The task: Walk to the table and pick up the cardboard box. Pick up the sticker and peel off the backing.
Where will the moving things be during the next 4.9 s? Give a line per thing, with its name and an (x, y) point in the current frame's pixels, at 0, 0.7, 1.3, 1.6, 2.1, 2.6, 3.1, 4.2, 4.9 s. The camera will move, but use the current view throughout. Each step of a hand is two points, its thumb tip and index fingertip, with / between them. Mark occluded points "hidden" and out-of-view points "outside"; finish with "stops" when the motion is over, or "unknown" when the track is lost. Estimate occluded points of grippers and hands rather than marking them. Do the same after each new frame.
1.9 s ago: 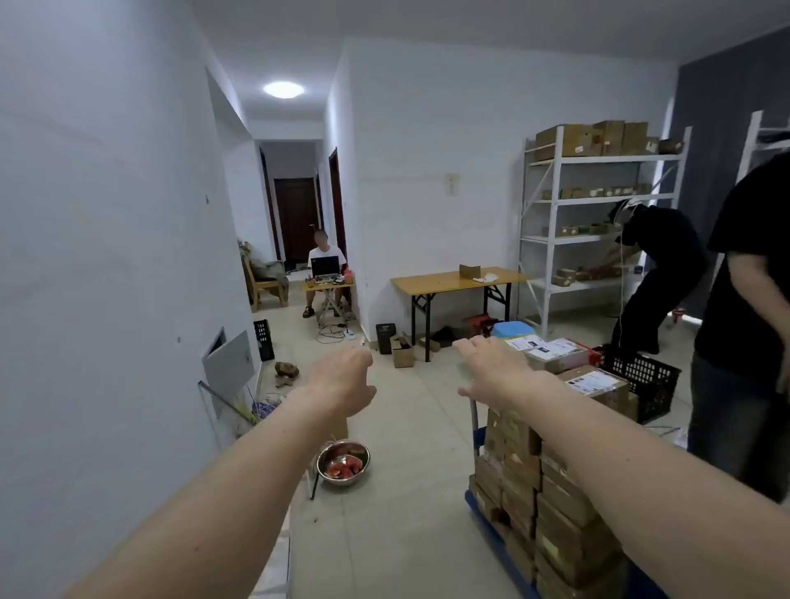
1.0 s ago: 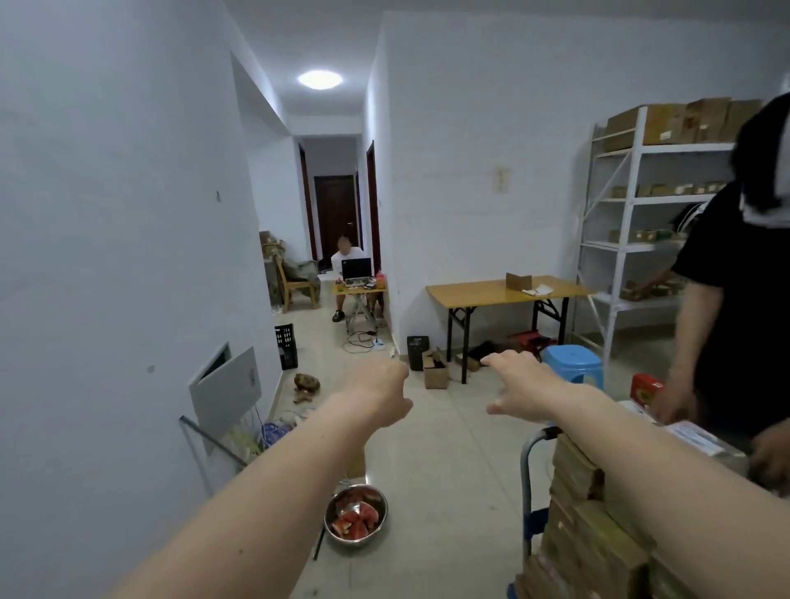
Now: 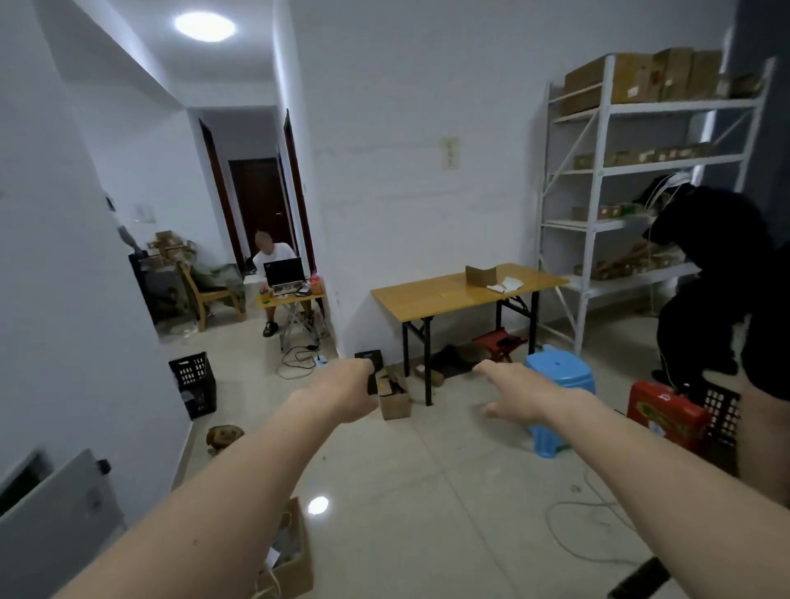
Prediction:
left hand: (375, 397)/(370, 376) (393, 301)/(391, 298) (439, 273)/(436, 271) (452, 263)/(450, 261) (452, 252)/(451, 250) (465, 253)/(463, 252) (469, 252)/(466, 252) (469, 269)/(467, 267) (469, 274)/(470, 279)
right hand: (480, 411)/(473, 365) (445, 308)/(448, 289) (466, 280)/(468, 267) (475, 265)/(476, 256) (471, 257)/(472, 249) (477, 253)/(476, 246) (480, 253)/(478, 249) (488, 263)/(484, 264) (483, 270)/(478, 271)

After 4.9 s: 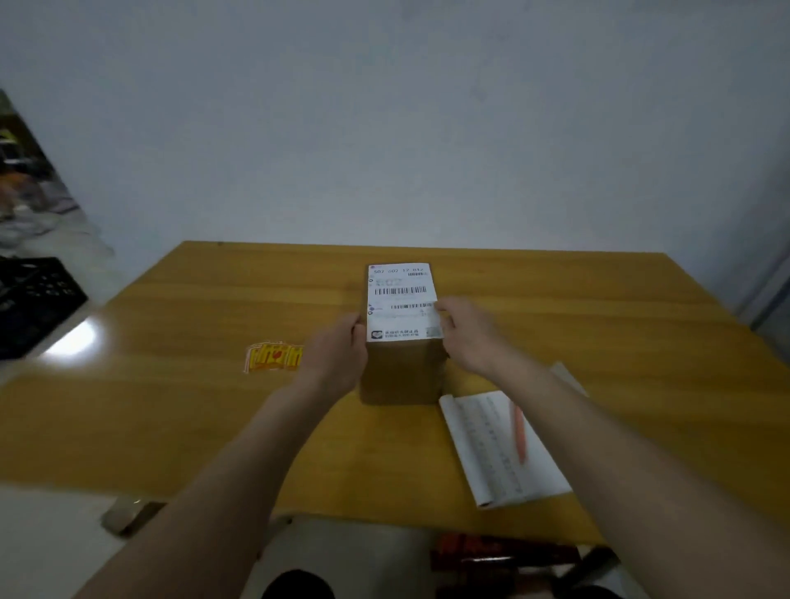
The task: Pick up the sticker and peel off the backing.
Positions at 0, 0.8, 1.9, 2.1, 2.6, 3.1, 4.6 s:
cardboard box with white shipping label: (402, 331) (384, 336) stops
yellow and red fragile sticker: hidden (286, 361) (282, 406) (288, 414) (309, 509) (364, 473) (327, 457)
left hand: (357, 321)/(365, 335) (253, 419)/(257, 389) (255, 446)/(264, 403) (249, 459)/(258, 419) (284, 467)/(288, 407) (368, 474)/(370, 462) (333, 456)/(335, 442)
right hand: (444, 314)/(431, 306) (288, 414)/(287, 386) (280, 455)/(279, 410) (271, 449)/(295, 399) (320, 525)/(314, 499) (358, 456)/(362, 462) (345, 440)/(330, 459)

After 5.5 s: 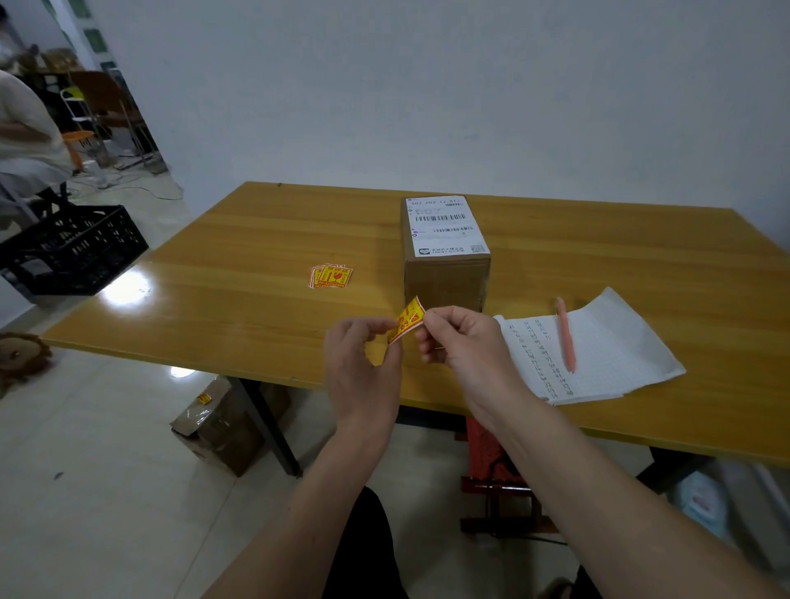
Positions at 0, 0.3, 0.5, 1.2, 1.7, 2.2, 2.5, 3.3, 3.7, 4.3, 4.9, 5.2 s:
yellow and red fragile sticker: (406, 320) (408, 321) (403, 322) (404, 326) (407, 328) (411, 323) (408, 326) (418, 319) (422, 318) (421, 322) stops
left hand: (400, 337)/(395, 323) (393, 328)/(398, 322) (401, 326)/(404, 325) (405, 331)/(407, 318) (405, 329)/(415, 317) (409, 327)/(420, 310) (410, 331)/(419, 313) (420, 327)/(423, 324) (423, 326)/(426, 317) (420, 324)/(424, 320) (422, 327)/(425, 326) (421, 334)/(421, 331)
right hand: (425, 315)/(411, 323) (428, 311)/(411, 322) (402, 317)/(408, 332) (418, 317)/(406, 330) (416, 309)/(407, 328) (419, 313)/(410, 328) (420, 315)/(410, 329) (409, 322)/(414, 324) (413, 323)/(414, 326) (423, 317)/(416, 329) (423, 316)/(417, 326) (419, 322)/(421, 329)

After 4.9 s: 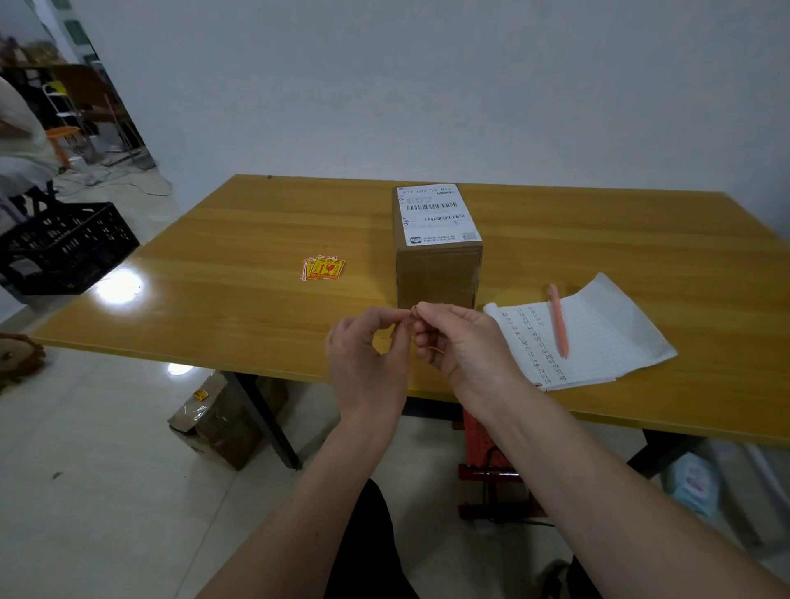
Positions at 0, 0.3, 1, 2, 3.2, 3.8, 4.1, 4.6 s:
yellow and red fragile sticker: (412, 312) (412, 316) (426, 308) stops
left hand: (413, 316)/(416, 314) (413, 322)/(412, 320) (418, 315)/(425, 313) (421, 318)/(427, 314) (422, 318)/(428, 313) (417, 320)/(423, 314) (419, 322)/(429, 315) (424, 321)/(432, 312)
right hand: (414, 305)/(408, 314) (410, 311)/(413, 317) (417, 309)/(410, 320) (419, 309)/(417, 329) (418, 314)/(410, 324) (416, 313)/(414, 331) stops

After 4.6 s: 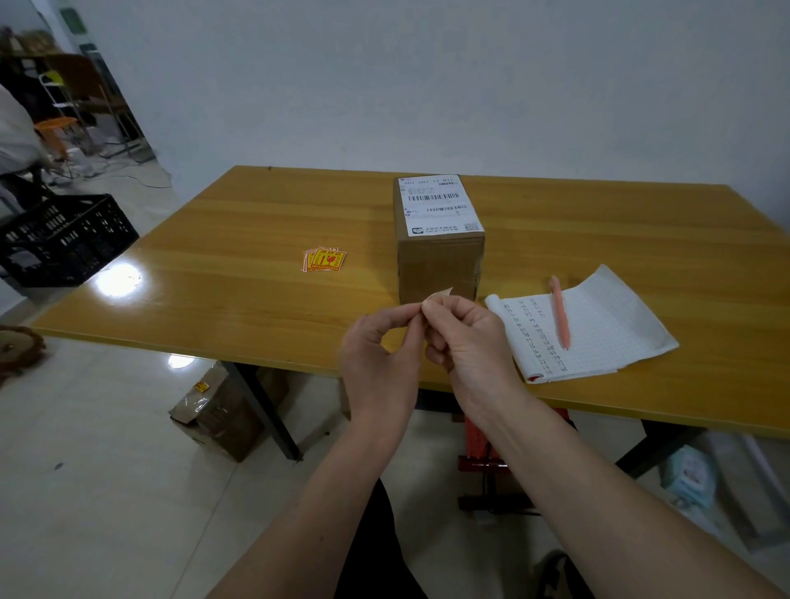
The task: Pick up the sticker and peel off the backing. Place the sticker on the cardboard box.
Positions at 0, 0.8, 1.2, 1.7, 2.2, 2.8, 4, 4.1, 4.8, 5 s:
yellow and red fragile sticker: (433, 298) (434, 298) (418, 304) (399, 301) (391, 297) (412, 306) (406, 330) (409, 329) (393, 298) (399, 300)
white sticker backing paper: hidden hidden (419, 320) (424, 310) (435, 316) (438, 334) stops
left hand: (426, 311)/(435, 301) (419, 304)/(419, 306) (395, 303)/(400, 306) (369, 291)/(374, 297) (359, 288)/(362, 292) (384, 285)/(387, 286) (409, 308)/(411, 287) (411, 316)/(414, 298) (399, 313)/(390, 311) (405, 313)/(396, 308)
right hand: (422, 305)/(419, 318) (421, 316)/(425, 325) (425, 324)/(428, 327) (438, 326)/(438, 331) (450, 324)/(458, 336) (435, 309)/(431, 332) (414, 318)/(416, 322) (413, 321)/(415, 327) (423, 303)/(420, 303) (412, 301)/(411, 304)

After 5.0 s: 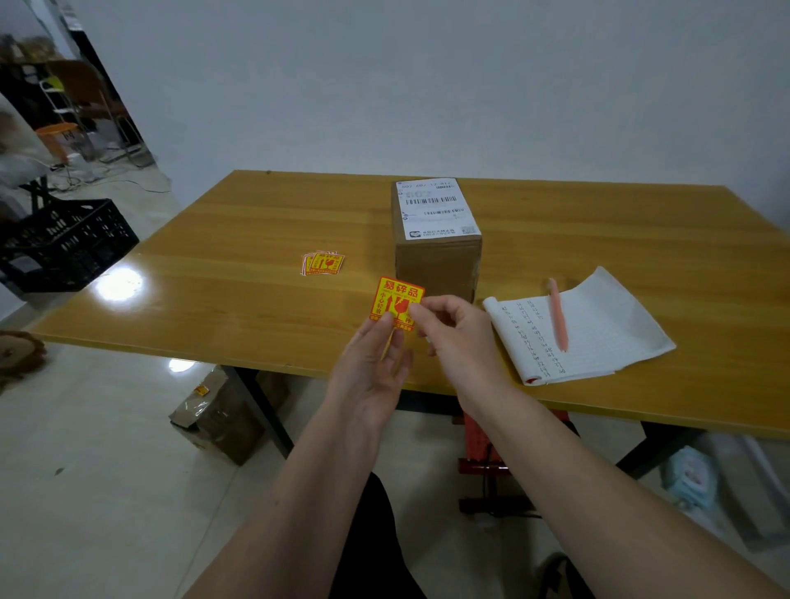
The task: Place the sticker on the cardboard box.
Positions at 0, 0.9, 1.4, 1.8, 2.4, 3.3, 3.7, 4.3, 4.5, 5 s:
yellow and red fragile sticker: (396, 304) (419, 309) (444, 281) (447, 268) (441, 267) stops
left hand: (402, 317)/(393, 312) (407, 301)/(405, 301) (429, 276)/(430, 270) (401, 255)/(402, 224) (422, 261)/(418, 226) (427, 254)/(421, 228) (428, 254)/(422, 227) (430, 280)/(422, 232) (427, 280)/(422, 232) (422, 277)/(423, 232)
right hand: (410, 305)/(408, 307) (427, 305)/(423, 314) (452, 269)/(455, 269) (460, 256)/(462, 255) (452, 253)/(455, 252) (471, 247)/(454, 271) (470, 245)/(492, 220) (453, 263)/(462, 220) (451, 272)/(464, 221) (453, 273)/(463, 223)

